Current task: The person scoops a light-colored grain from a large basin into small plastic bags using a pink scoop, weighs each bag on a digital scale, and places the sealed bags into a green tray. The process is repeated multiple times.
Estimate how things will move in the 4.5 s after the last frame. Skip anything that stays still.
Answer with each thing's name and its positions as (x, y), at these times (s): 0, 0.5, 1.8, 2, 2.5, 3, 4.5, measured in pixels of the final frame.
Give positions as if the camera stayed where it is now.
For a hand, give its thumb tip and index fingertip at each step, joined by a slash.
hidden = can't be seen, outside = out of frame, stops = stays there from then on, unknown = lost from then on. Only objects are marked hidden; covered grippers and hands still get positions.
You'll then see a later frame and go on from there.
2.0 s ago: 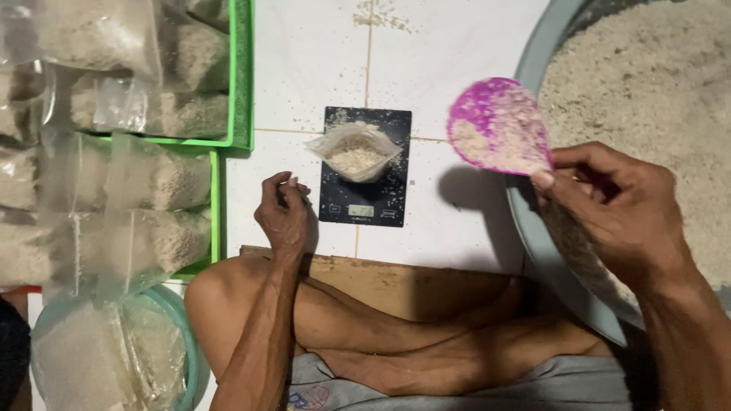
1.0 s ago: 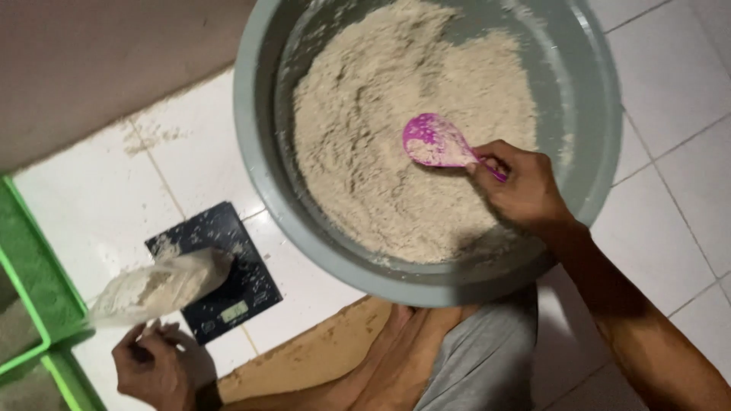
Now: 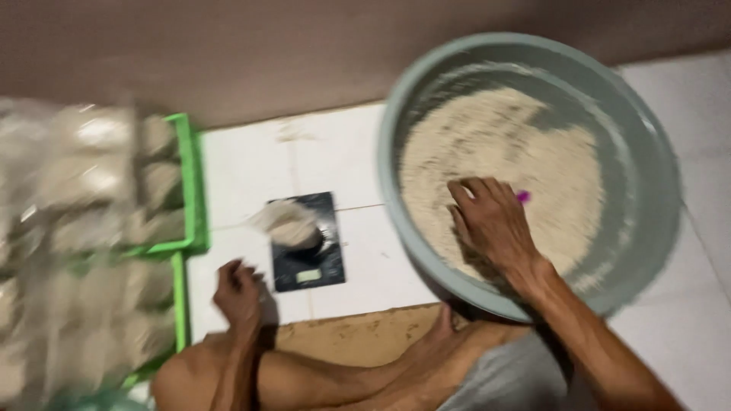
clear zip bag of grain: (288, 224) (288, 224) (331, 274) (348, 270) (340, 283) (359, 282) (312, 325)
left hand: (243, 266)/(244, 260) (234, 251)/(221, 234) (285, 272)/(295, 269) (294, 266)/(307, 271) (282, 275)/(280, 262) (296, 298)/(278, 257) (274, 334)/(281, 345)
right hand: (457, 208)/(453, 188) (319, 244)/(337, 209) (381, 313)/(374, 291) (396, 289)/(405, 268) (366, 287)/(365, 283) (386, 283)/(383, 283) (305, 332)/(308, 328)

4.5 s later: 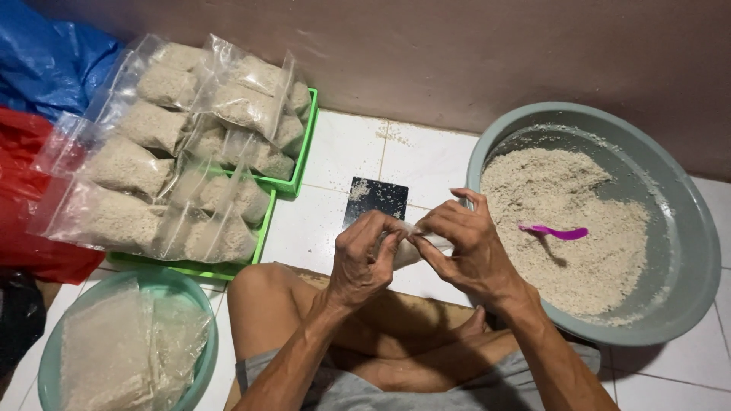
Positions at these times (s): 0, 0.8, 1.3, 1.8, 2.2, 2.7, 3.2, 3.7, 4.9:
clear zip bag of grain: (407, 248) (410, 255) (407, 270) (401, 263) (393, 252) (384, 253) (379, 254) (368, 253) (252, 209)
left hand: (397, 231)/(403, 238) (400, 238)/(404, 243) (406, 250)/(407, 253) (397, 247)/(400, 245) (387, 243)/(389, 244) (378, 240)/(380, 242) (377, 243)/(378, 244) (377, 243)/(379, 237) (299, 249)/(265, 224)
right hand: (415, 240)/(418, 238) (423, 246)/(425, 245) (425, 252)/(428, 255) (425, 244)/(423, 245) (421, 241)/(419, 241) (414, 237)/(412, 239) (404, 240)/(400, 239) (395, 237)/(396, 239) (281, 176)/(279, 176)

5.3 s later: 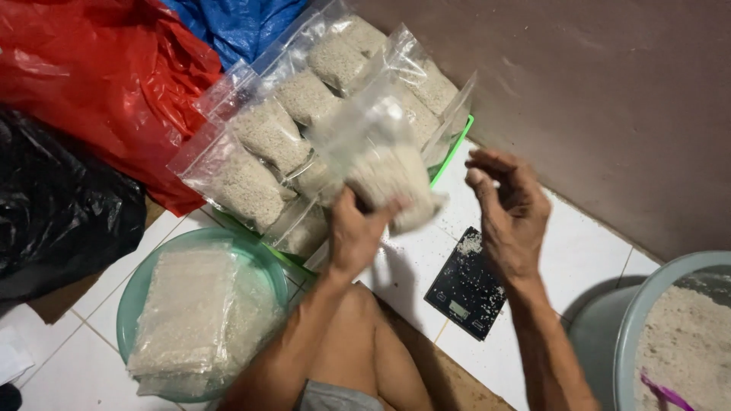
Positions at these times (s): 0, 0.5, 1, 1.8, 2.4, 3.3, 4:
clear zip bag of grain: (383, 169) (371, 144) (369, 142) (373, 150) stops
clear plastic zip bag: (186, 308) (186, 308) (186, 308) (186, 308) (186, 308) (176, 313) (398, 309)
left hand: (406, 202)/(374, 189) (390, 151)/(374, 165) (379, 162)/(355, 164) (357, 185)/(359, 158) (210, 269)/(149, 259) (230, 263)/(168, 238) (423, 356)/(391, 288)
right hand: (468, 174)/(475, 154) (403, 169)/(405, 179) (394, 165)/(401, 174) (410, 242)/(406, 240) (457, 350)/(455, 364) (462, 359)/(460, 361) (505, 360)/(501, 344)

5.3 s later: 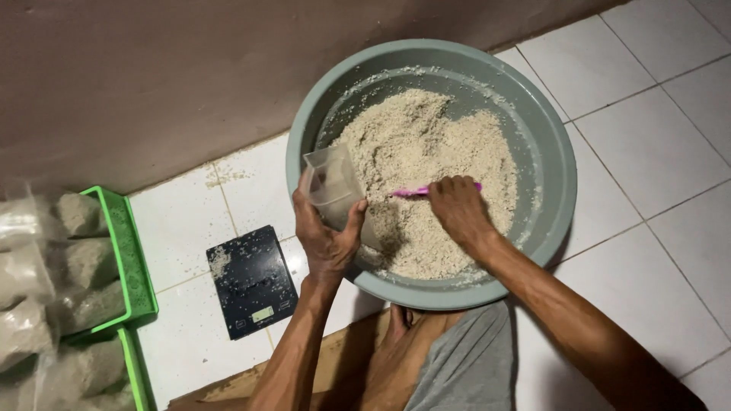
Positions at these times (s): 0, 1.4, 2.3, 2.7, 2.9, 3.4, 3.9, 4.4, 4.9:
pink plastic scoop: (425, 191) (428, 188) (406, 157) (372, 179) (373, 181) (455, 136) (450, 156) (437, 172) (436, 137)
clear plastic zip bag: (336, 190) (365, 191) (378, 186) (370, 189) stops
left hand: (367, 200)/(312, 168) (390, 215)/(336, 166) (399, 220)/(344, 170) (402, 219)/(341, 164) (401, 219)/(339, 164) (394, 214)/(346, 169) (396, 212)/(341, 164) (392, 210)/(335, 162) (397, 215)/(339, 165)
right hand: (442, 203)/(441, 201) (439, 200)/(442, 204) (438, 157)/(451, 168) (415, 198)/(398, 187) (408, 201)/(409, 192) (491, 153)/(500, 157) (466, 173)/(474, 177) (457, 181)/(453, 187) (472, 145)/(477, 148)

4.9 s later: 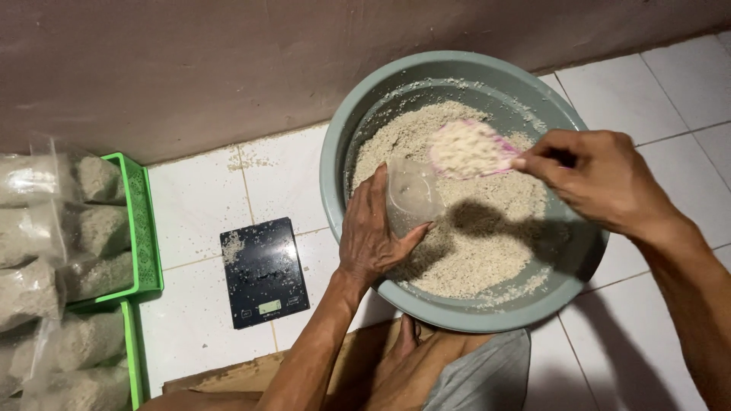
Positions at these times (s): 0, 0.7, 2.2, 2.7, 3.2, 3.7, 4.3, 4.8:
pink plastic scoop: (491, 155) (424, 197) (474, 197) (486, 156) (410, 195) (450, 179) (505, 181) (481, 193)
right hand: (523, 168)/(526, 172) (454, 214)/(455, 211) (489, 204)/(487, 209) (518, 165)/(518, 168) (439, 214)/(416, 200) (487, 198)/(492, 196) (527, 190)/(532, 197) (499, 211)/(499, 214)

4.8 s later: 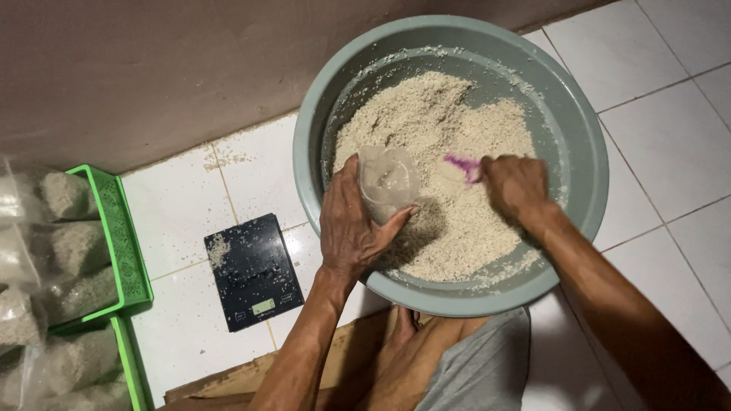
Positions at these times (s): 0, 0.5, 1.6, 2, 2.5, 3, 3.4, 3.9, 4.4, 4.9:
pink plastic scoop: (468, 168) (460, 184) (381, 195) (442, 158) (470, 184) (434, 209) (466, 187) (456, 151) (427, 168) (425, 168)
left hand: (416, 210)/(355, 155) (414, 210)/(356, 157) (409, 213)/(351, 161) (409, 211)/(358, 163) (404, 208)/(363, 168) (415, 215)/(360, 163) (413, 213)/(361, 164) (412, 212)/(359, 169) (416, 214)/(361, 173) (416, 215)/(361, 175)
right hand: (488, 185)/(488, 189) (475, 190)/(474, 194) (506, 296)/(436, 228) (479, 193)/(485, 177) (492, 192)/(494, 194) (445, 213)/(444, 218) (488, 194)/(484, 195) (491, 158)/(491, 157) (451, 172)/(468, 168) (450, 171)/(472, 180)

